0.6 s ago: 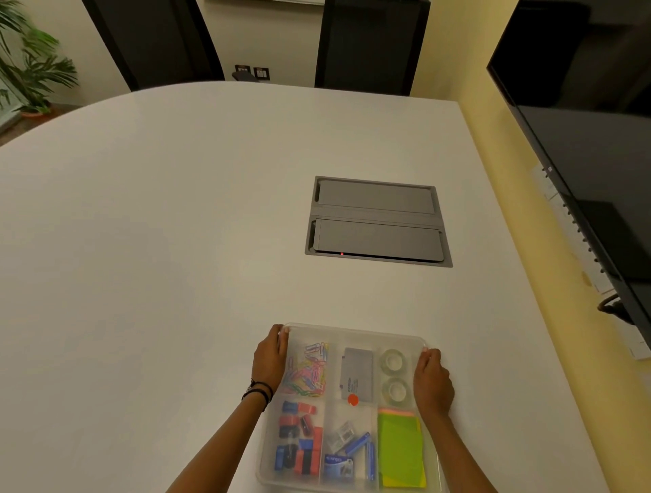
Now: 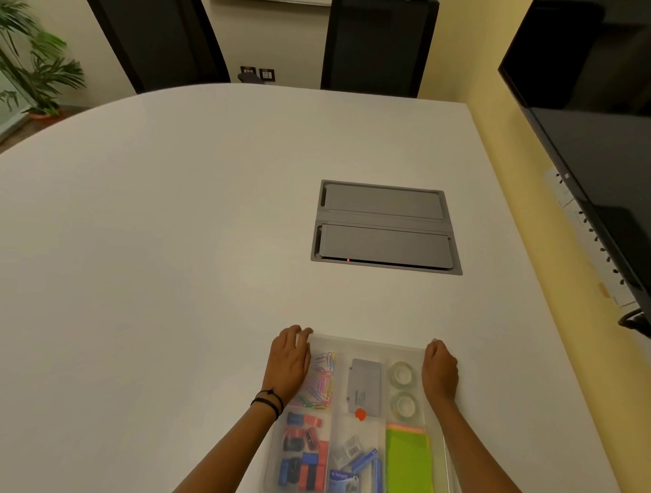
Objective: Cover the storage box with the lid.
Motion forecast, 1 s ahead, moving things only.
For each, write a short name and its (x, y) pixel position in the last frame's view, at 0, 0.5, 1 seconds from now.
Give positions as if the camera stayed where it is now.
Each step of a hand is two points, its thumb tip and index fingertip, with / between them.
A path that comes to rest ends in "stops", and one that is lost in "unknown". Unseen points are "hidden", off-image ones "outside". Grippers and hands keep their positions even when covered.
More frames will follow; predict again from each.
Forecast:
left hand: (306, 346)/(309, 336) (325, 345)/(324, 339) (339, 333)/(325, 336)
right hand: (436, 344)/(430, 360) (438, 345)/(430, 359) (382, 358)/(382, 356)

